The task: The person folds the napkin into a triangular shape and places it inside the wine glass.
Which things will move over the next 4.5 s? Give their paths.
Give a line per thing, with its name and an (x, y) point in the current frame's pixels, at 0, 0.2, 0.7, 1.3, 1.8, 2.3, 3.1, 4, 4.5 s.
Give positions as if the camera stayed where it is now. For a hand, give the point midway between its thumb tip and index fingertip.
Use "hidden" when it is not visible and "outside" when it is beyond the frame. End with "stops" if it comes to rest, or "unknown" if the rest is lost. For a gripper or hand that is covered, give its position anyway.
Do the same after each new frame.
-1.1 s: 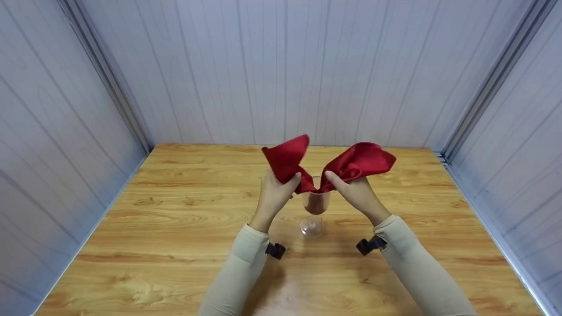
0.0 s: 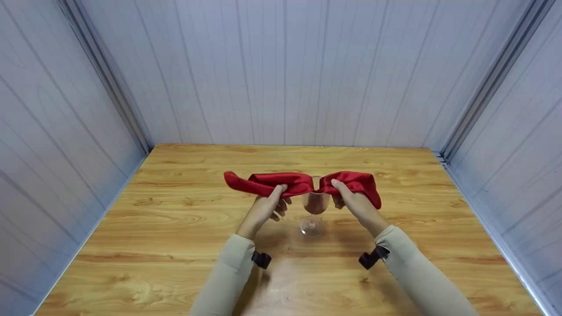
left hand: (285, 193) (287, 199) (307, 219) (306, 190) (310, 189) (309, 193) (313, 194) (310, 188) (309, 189)
right hand: (331, 190) (331, 191) (335, 193) (331, 201) (327, 192) (328, 196) (322, 194) stops

